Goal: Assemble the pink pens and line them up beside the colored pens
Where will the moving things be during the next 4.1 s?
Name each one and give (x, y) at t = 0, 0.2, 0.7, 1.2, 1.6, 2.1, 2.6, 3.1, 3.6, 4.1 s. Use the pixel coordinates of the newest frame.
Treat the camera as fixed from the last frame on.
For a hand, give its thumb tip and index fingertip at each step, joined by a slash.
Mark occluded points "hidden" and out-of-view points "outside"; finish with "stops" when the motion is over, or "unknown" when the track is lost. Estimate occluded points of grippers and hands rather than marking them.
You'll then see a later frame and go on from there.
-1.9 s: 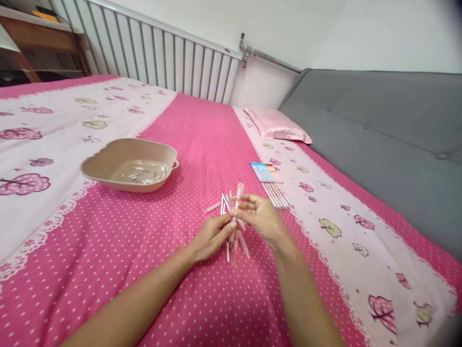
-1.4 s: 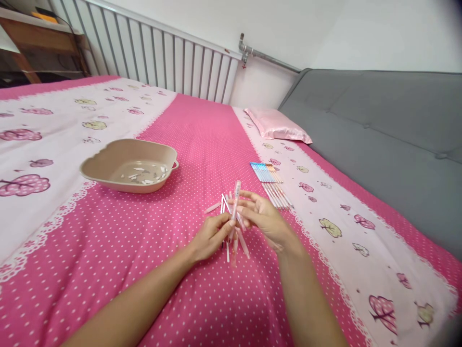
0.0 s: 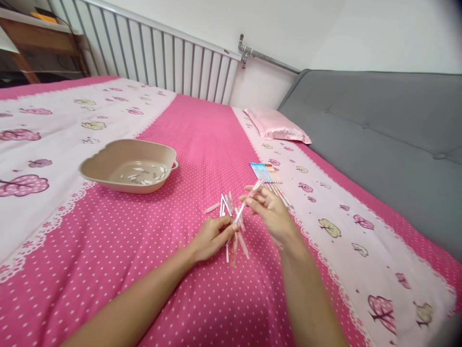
right hand: (245, 197)/(245, 188) (243, 200)/(242, 190) (236, 208)/(233, 199) (236, 209)/(232, 200) (236, 213)/(234, 201) (232, 216)/(236, 205) (230, 217)/(242, 211) (232, 214)/(233, 206) (234, 217)/(236, 214) (231, 216)/(241, 215)

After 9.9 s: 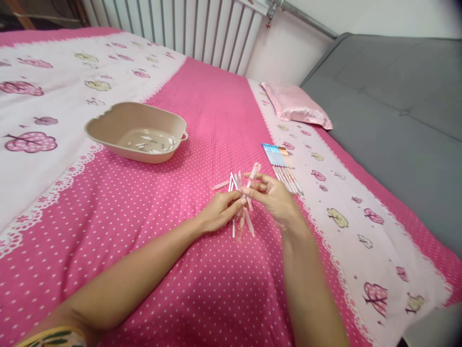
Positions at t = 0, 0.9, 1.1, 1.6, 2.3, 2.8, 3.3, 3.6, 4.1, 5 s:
pink pen: (250, 181) (250, 181) (249, 180) (246, 178) (229, 170) (229, 169) (230, 169) (230, 169) (227, 169) (294, 175)
left hand: (247, 200)/(244, 211) (246, 199)/(244, 211) (246, 199)/(241, 213) (245, 196)/(243, 210) (232, 181)/(236, 190) (235, 182)/(233, 191) (231, 181)/(235, 188) (233, 184)/(236, 187) stops
right hand: (241, 190)/(244, 176) (242, 191)/(242, 176) (242, 191)/(243, 177) (239, 189)/(239, 179) (232, 203)/(238, 204) (227, 205)/(228, 200) (231, 200)/(229, 199) (235, 200)/(228, 201) (232, 199)/(237, 196) (300, 184)/(299, 184)

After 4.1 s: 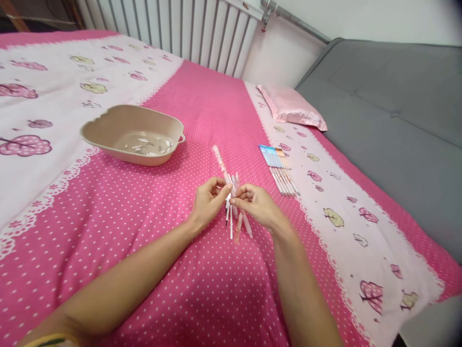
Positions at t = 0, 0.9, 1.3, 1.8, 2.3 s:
pink pen: (224, 171) (290, 176) (304, 182) (298, 181) (295, 179)
right hand: (230, 201)/(234, 197) (296, 185)/(295, 185) (308, 194)/(308, 195) (306, 191)/(305, 193) (304, 190)/(302, 191)

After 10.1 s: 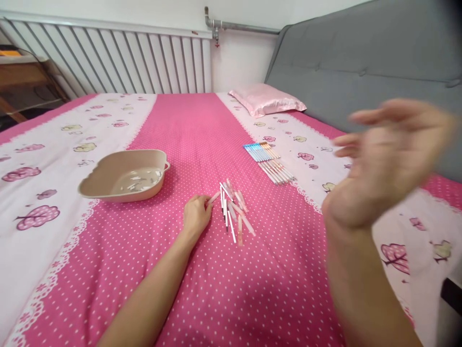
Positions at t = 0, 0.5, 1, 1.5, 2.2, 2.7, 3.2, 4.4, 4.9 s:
translucent pink pen barrel: (214, 198) (216, 199) (216, 202) (217, 194) (210, 196) (208, 196) (211, 197) (226, 202) (225, 202)
white pen refill: (232, 227) (232, 227) (232, 227) (232, 220) (241, 199) (236, 196) (241, 178) (234, 178) (229, 180)
left hand: (211, 202)/(211, 201) (214, 200)/(213, 202) (214, 206)/(210, 205) (213, 199)/(214, 197) (210, 201)/(207, 197) (208, 200)/(203, 195) (216, 201)/(215, 194) (228, 209)/(232, 203) (228, 209)/(231, 203)
right hand: (350, 136)/(348, 107) (242, 194)/(234, 191) (229, 226)/(234, 217) (237, 224)/(236, 222) (245, 203)/(232, 197) (236, 206)/(232, 190) (241, 174)/(235, 173) (243, 172)/(237, 150) (236, 176)/(229, 156)

